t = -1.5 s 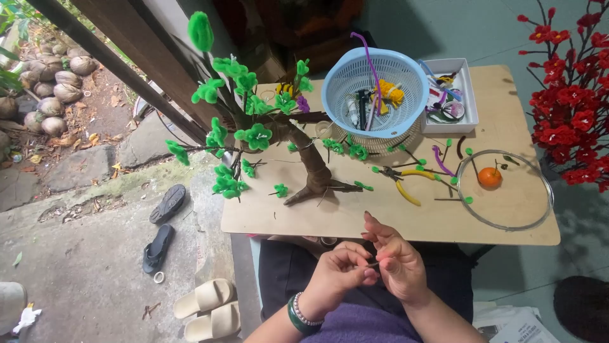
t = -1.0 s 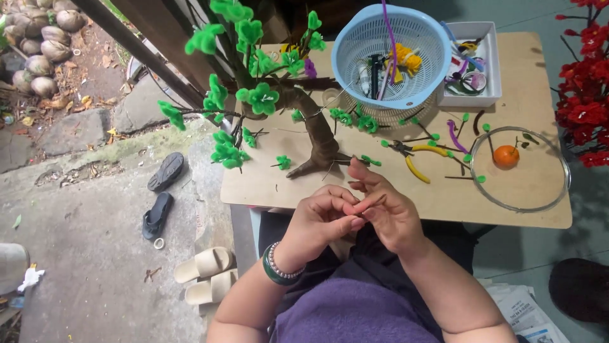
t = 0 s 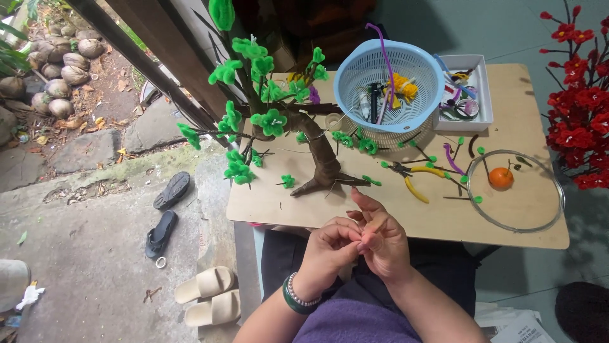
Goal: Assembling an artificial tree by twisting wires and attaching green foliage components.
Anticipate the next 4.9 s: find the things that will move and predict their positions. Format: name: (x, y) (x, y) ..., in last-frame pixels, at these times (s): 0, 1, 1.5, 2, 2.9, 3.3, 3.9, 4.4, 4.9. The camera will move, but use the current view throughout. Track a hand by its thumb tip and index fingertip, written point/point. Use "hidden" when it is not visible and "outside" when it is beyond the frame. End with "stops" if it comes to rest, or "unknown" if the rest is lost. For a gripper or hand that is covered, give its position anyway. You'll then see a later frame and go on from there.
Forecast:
brown tape-wrapped wire: (375, 230) (376, 217) (380, 216) (356, 230) (383, 222) (394, 219) (380, 239) (381, 258) (384, 246)
left hand: (364, 244)/(360, 242) (361, 238)/(359, 230) (364, 239)/(360, 237) (349, 239)/(352, 237) (373, 281)/(373, 288) (376, 232)/(373, 210) (376, 243)/(377, 239) (378, 260)/(376, 257) (374, 245)/(373, 247)
right hand: (368, 237)/(367, 238) (362, 228)/(352, 224) (364, 226)/(362, 226) (371, 245)/(355, 236) (403, 211)/(400, 211) (397, 224)/(386, 208) (381, 242)/(386, 243) (376, 265)/(387, 265) (384, 255)/(397, 253)

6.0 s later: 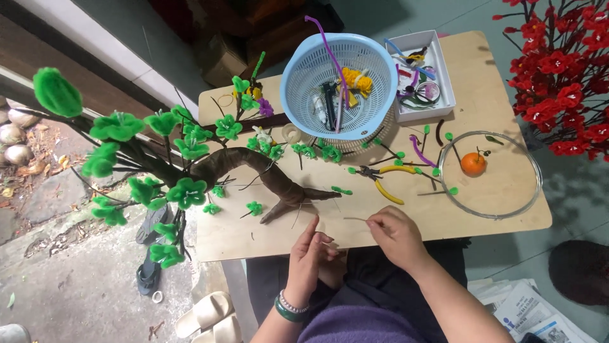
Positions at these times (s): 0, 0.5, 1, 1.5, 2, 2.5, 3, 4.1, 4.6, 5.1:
brown tape-wrapped wire: (360, 219) (373, 195) stops
short thin wire stem: hidden hidden (343, 236) (336, 262) (337, 254) (338, 255) (338, 255) (331, 261) (335, 254) (334, 256)
strip of brown floral tape: hidden (324, 251) (315, 254) (326, 254) (325, 262) (326, 266) (334, 259) (322, 256) (332, 262) (329, 242)
left hand: (319, 236)/(316, 217) (324, 249)/(321, 245) (320, 255)/(317, 245) (323, 255)/(329, 255) (327, 257)/(324, 272) (328, 258)/(332, 266) (337, 262)/(332, 260) (335, 265)/(315, 268) (335, 267)/(324, 268) (329, 256)/(329, 245)
right hand: (370, 223)/(368, 224) (341, 233)/(346, 204) (353, 249)/(353, 254) (353, 253)/(354, 256) (349, 249)/(351, 248) (349, 251)/(351, 251) (343, 253)/(345, 255) (337, 260)/(328, 254) (338, 248)/(334, 248) (338, 258)/(338, 250)

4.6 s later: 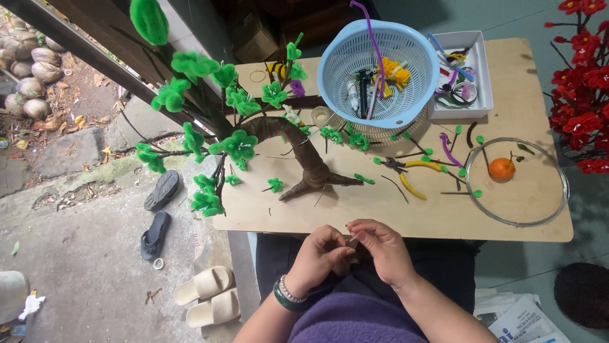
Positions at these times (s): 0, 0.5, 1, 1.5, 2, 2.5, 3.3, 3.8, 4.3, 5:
short thin wire stem: (353, 238) (351, 241) (349, 238) (357, 234) (349, 240) (355, 242) (358, 237) (359, 238) (368, 231) (369, 240)
strip of brown floral tape: (350, 245) (348, 227) (348, 234) (352, 236) (345, 243) hidden hidden hidden hidden (369, 245)
left hand: (353, 250)/(342, 249) (347, 239)/(348, 229) (347, 240)/(348, 237) (345, 248)/(351, 230) (338, 251)/(345, 223) (346, 253)/(352, 241) (354, 250)/(361, 240) (356, 239)/(355, 253) (362, 246)/(366, 243) (364, 242)/(367, 250)
right hand: (357, 233)/(353, 233) (354, 244)/(355, 236) (354, 240)/(349, 228) (364, 237)/(367, 240) (355, 244)/(357, 245) (357, 243)/(362, 248) (361, 232)/(367, 242) (360, 239)/(364, 246) (374, 226)/(379, 237) (374, 245)/(368, 234)

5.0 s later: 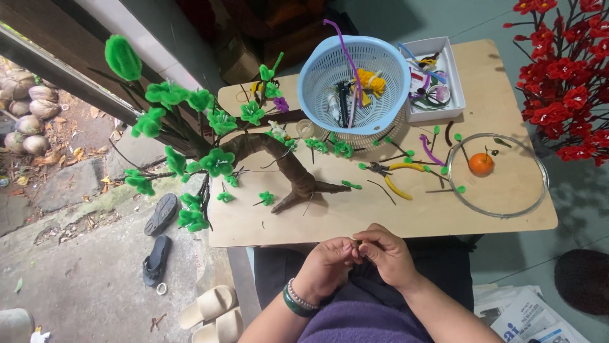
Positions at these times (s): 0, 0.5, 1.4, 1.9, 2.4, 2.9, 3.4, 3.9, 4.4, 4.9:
left hand: (351, 246)/(355, 254) (364, 252)/(346, 229) (365, 268)/(367, 264) (364, 249)/(368, 249) (358, 253)/(360, 251) (367, 250)/(366, 234) (362, 248)/(365, 232) (355, 242)/(352, 244) (360, 258)/(361, 244) (352, 247)/(350, 249)
right hand: (361, 249)/(354, 238) (362, 239)/(366, 242) (359, 251)/(359, 250) (354, 245)/(368, 246) (360, 248)/(362, 244) (365, 238)/(368, 238) (374, 242)/(375, 243) (368, 251)/(372, 229) (373, 249)/(368, 247) (363, 259)/(354, 228)

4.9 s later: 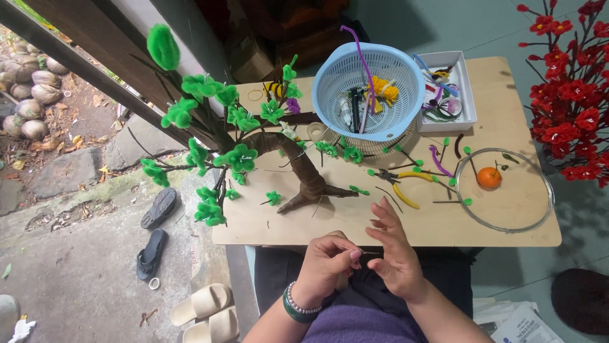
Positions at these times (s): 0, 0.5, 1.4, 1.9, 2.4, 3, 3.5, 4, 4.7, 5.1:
short thin wire stem: (369, 252) (370, 247) (372, 251) (378, 246) (373, 244) (383, 237) (375, 238) (372, 239) (344, 232) (329, 237)
left hand: (360, 251)/(358, 253) (367, 254)/(365, 246) (370, 255)/(370, 249) (374, 263)/(371, 254) (365, 253)/(363, 254) (370, 256)/(368, 255) (371, 260)/(369, 240) (364, 252)/(363, 251) (331, 243)/(333, 245) (318, 249)/(319, 252)
right hand: (373, 263)/(365, 232) (385, 242)/(373, 238) (380, 240)/(380, 244) (387, 237)/(380, 238) (373, 244)/(363, 244) (377, 244)/(377, 246) (373, 250)/(368, 247) (363, 247)/(361, 247) (337, 248)/(339, 256) (327, 260)/(313, 255)

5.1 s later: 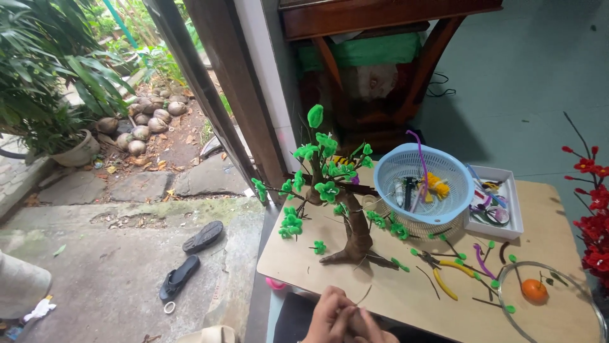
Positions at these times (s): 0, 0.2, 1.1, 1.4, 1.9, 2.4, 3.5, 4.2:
short thin wire stem: (363, 298) (365, 301) hidden hidden (270, 253) (272, 238) (424, 329) (455, 332)
left hand: (351, 305)/(350, 308) (357, 309)/(356, 311) (377, 336)/(379, 340) (367, 334)/(372, 329) (273, 257)/(279, 259) (276, 245)/(287, 247) (413, 336)/(417, 336) outside/(452, 342)
right hand: (355, 322)/(342, 312) (389, 340)/(382, 322) (410, 300)/(403, 292) (400, 314)/(398, 291) (308, 239)/(301, 231) (319, 255)/(319, 262) (415, 335)/(419, 325) (464, 326)/(464, 328)

